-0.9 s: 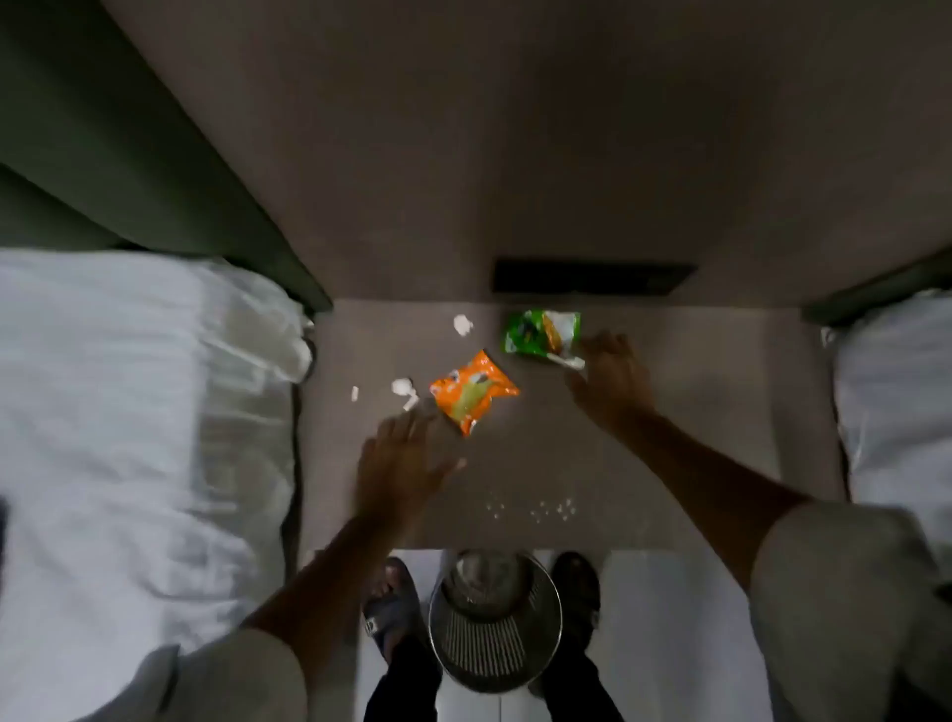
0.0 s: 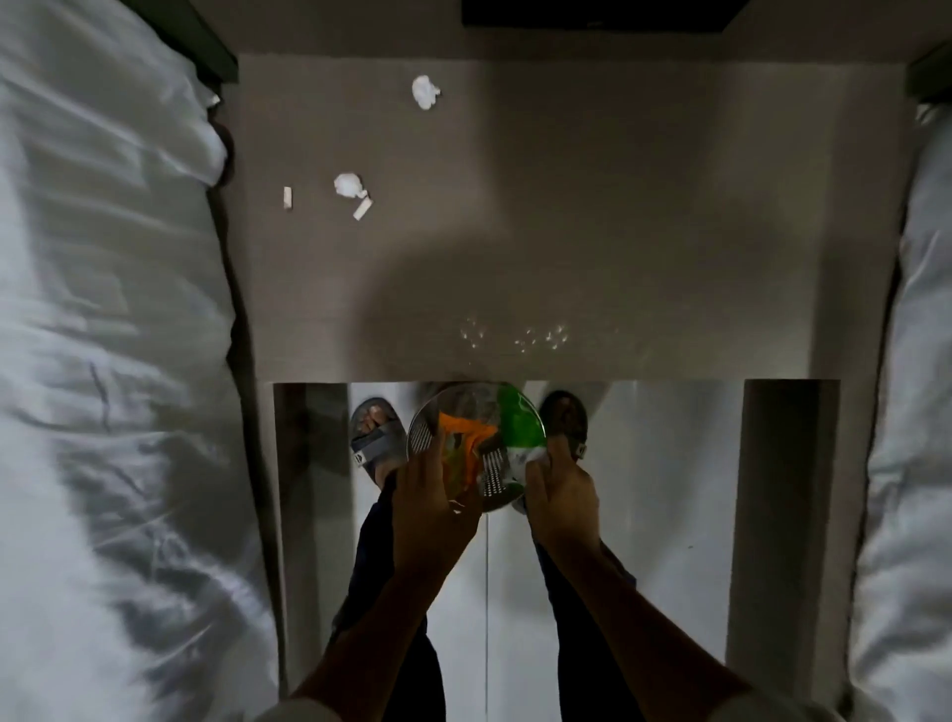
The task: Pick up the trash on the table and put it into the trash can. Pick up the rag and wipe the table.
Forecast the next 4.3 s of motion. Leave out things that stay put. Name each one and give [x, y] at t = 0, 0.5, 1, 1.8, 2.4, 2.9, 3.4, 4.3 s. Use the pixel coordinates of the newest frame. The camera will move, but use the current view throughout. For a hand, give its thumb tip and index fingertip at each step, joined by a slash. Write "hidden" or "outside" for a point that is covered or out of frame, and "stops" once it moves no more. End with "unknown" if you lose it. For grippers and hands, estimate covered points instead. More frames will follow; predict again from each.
orange snack packet: [464, 447] [445, 411] stops
green snack packet: [519, 429] [481, 413] stops
crumpled white paper ball: [350, 185] [350, 185] [346, 182] [493, 422] hidden hidden hidden hidden
crumpled white paper ball: [425, 92] [425, 92] [425, 92] [425, 92] [422, 92] [474, 278] hidden hidden
small white paper strip: [361, 208] [361, 208] [361, 208] [361, 208] [362, 204] [447, 353] hidden hidden
left hand: [481, 478]/[446, 433] [380, 333]/[375, 317] [297, 192]/[298, 197] [459, 446]/[458, 444] [370, 209]/[362, 203] [449, 355]/[448, 357] [410, 417]/[419, 409] outside
right hand: [535, 454]/[536, 449] [482, 282]/[481, 296] [350, 187]/[344, 161] [492, 428]/[496, 407] [423, 104]/[410, 62] [466, 275]/[470, 256] [495, 390]/[481, 396] outside

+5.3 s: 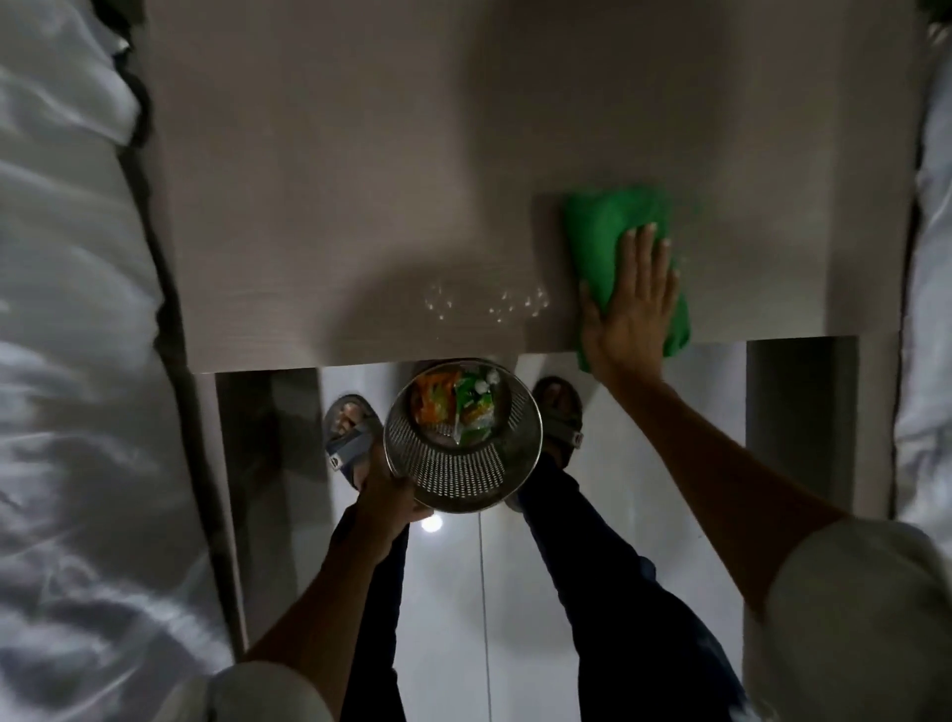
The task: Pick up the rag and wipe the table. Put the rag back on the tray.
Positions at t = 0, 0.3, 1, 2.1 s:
green rag: [622, 268] [482, 252] [431, 428] outside
perforated metal trash can: [463, 435] [458, 435] [444, 431] [39, 559]
left hand: [425, 466]/[421, 441] [431, 475]/[391, 439] [409, 468]/[385, 429] outside
right hand: [585, 282]/[631, 235] [458, 300]/[470, 230] [475, 473]/[449, 404] outside

